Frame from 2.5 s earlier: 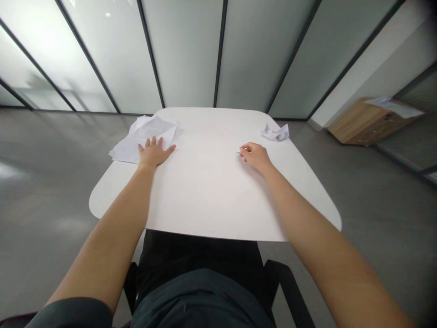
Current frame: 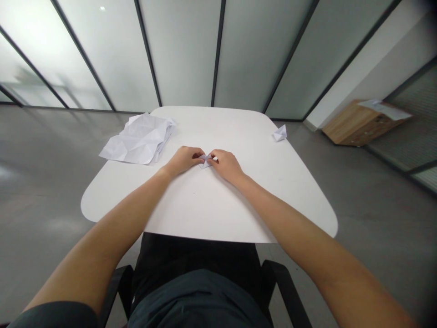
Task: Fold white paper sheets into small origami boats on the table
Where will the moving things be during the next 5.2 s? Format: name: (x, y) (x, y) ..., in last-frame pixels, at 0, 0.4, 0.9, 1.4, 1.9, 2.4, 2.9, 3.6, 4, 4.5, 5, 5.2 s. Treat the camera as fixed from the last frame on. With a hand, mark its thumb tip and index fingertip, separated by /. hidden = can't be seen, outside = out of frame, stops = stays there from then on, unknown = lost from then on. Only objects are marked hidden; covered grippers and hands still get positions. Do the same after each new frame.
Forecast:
white origami paper: (207, 160) (204, 160) (214, 145) (209, 148) (207, 149) (212, 153) stops
left hand: (203, 161)/(203, 159) (201, 160)/(200, 155) (211, 145)/(206, 140) (207, 151)/(210, 144) (203, 151)/(211, 143) (206, 155)/(216, 144) (210, 155)/(218, 146) (206, 153)/(212, 146) (211, 154)/(212, 146) (210, 145)/(209, 148) (211, 158)/(209, 144) (213, 158)/(212, 149)
right hand: (209, 160)/(208, 159) (208, 160)/(207, 162) (215, 142)/(217, 146) (211, 146)/(209, 151) (212, 145)/(207, 153) (208, 150)/(206, 152) (210, 154)/(209, 148) (212, 156)/(214, 142) (217, 155)/(216, 145) (219, 148)/(218, 150) (216, 151)/(215, 149) (219, 147)/(217, 151)

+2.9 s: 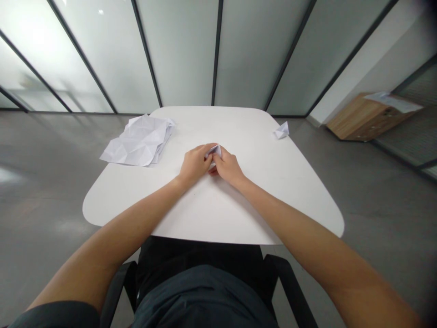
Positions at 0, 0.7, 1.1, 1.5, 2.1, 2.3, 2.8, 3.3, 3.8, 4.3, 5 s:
left hand: (210, 156)/(218, 146) (206, 153)/(212, 146) (211, 154)/(213, 146) (209, 145)/(209, 148) (212, 159)/(209, 144) (213, 158)/(212, 149) (209, 150)/(208, 149) (210, 146)/(208, 139) (206, 153)/(207, 139) (214, 154)/(218, 149) (213, 157)/(213, 146)
right hand: (210, 154)/(209, 149) (212, 156)/(214, 142) (217, 155)/(216, 145) (219, 148)/(218, 150) (216, 151)/(215, 149) (219, 147)/(217, 151) (222, 144)/(219, 148) (219, 147)/(221, 145) (215, 147)/(216, 145) (227, 137)/(219, 146) (226, 140)/(221, 139)

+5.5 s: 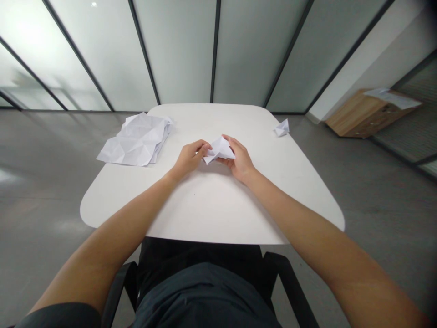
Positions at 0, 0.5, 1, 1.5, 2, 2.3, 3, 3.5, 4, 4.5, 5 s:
white origami paper: (219, 150) (220, 154) (219, 154) (219, 155) (214, 148) (211, 145) (209, 149) (214, 143) (211, 152) (207, 147) (210, 148)
left hand: (210, 147)/(210, 149) (214, 158)/(213, 142) (214, 157)/(214, 141) (210, 154)/(209, 143) (208, 149)/(204, 144) (206, 148)/(198, 132) (206, 149)/(207, 144) (212, 150)/(216, 144) (211, 151)/(213, 139) (207, 152)/(204, 133) (201, 148)/(204, 136)
right hand: (227, 138)/(223, 136) (228, 137)/(223, 134) (228, 138)/(224, 134) (227, 140)/(226, 136) (219, 151)/(218, 148) (215, 154)/(214, 150) (214, 149)/(212, 148) (217, 144)/(217, 145) (218, 145)/(217, 142) (206, 158)/(208, 143) (221, 149)/(217, 142)

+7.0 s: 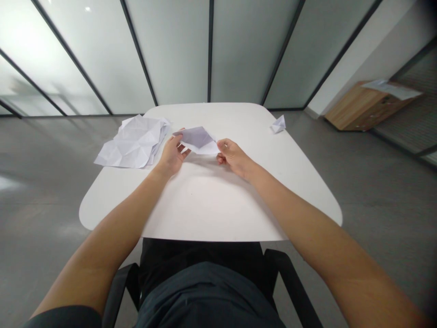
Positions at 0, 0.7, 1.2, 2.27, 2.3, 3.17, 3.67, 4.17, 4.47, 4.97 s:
white origami paper: (199, 141) (197, 142) (201, 148) (213, 146) (214, 147) (212, 154) (214, 151) (210, 150) (210, 150) (210, 141)
left hand: (182, 135)/(183, 130) (180, 130)/(185, 127) (193, 134)/(191, 127) (207, 144)/(213, 149) (208, 145)/(214, 149) (210, 155)/(214, 149) (211, 155)/(214, 154) (211, 156)/(213, 146) (208, 149)/(208, 143) (193, 137)/(189, 139)
right hand: (214, 142)/(218, 147) (204, 168)/(216, 152) (206, 147)/(209, 145) (209, 146)/(216, 146) (209, 146)/(216, 146) (205, 154)/(209, 147) (207, 153)/(212, 146) (208, 152)/(209, 145) (212, 147)/(214, 141) (223, 139)/(226, 137)

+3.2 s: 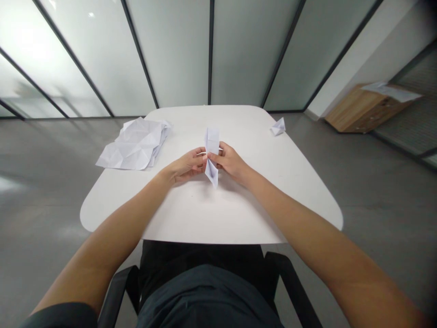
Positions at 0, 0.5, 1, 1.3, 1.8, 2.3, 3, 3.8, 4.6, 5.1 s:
white origami paper: (212, 156) (214, 153) (210, 152) (210, 152) (210, 143) (204, 137) (209, 145) hidden (126, 122) (119, 130)
left hand: (210, 157)/(214, 151) (211, 157)/(214, 156) (211, 158)/(213, 149) (208, 151)/(208, 145) (193, 139)/(189, 141) (174, 135)/(171, 135) (181, 141)/(180, 142) unknown
right hand: (205, 156)/(209, 149) (208, 155)/(213, 148) (208, 154)/(209, 147) (212, 149)/(214, 143) (223, 141)/(226, 139) (235, 138)/(236, 139) (240, 136)/(242, 136) (234, 143)/(234, 140) (234, 146)/(232, 142) (233, 147)/(231, 144)

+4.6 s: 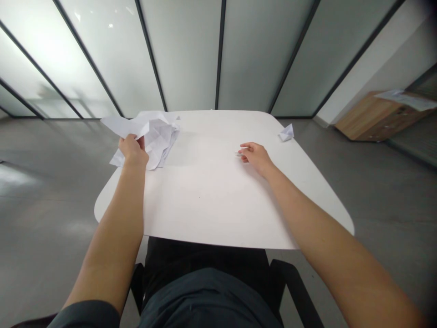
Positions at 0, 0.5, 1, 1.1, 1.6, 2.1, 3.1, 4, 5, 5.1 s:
white origami paper: (141, 125) (135, 132) (139, 142) stops
white origami paper boat: (287, 133) (287, 133) (287, 133) (287, 133) (287, 133) (287, 133) (232, 145) (211, 160) stops
left hand: (138, 134)/(133, 131) (127, 136)/(117, 134) unknown
right hand: (241, 151)/(239, 147) (241, 151)/(238, 149) (241, 152)/(238, 150) (240, 152)/(238, 150) (244, 150)/(241, 148) (287, 145)/(301, 130) (234, 153)/(231, 153) (208, 167)/(210, 157) (224, 160)/(222, 151) (223, 161)/(219, 151)

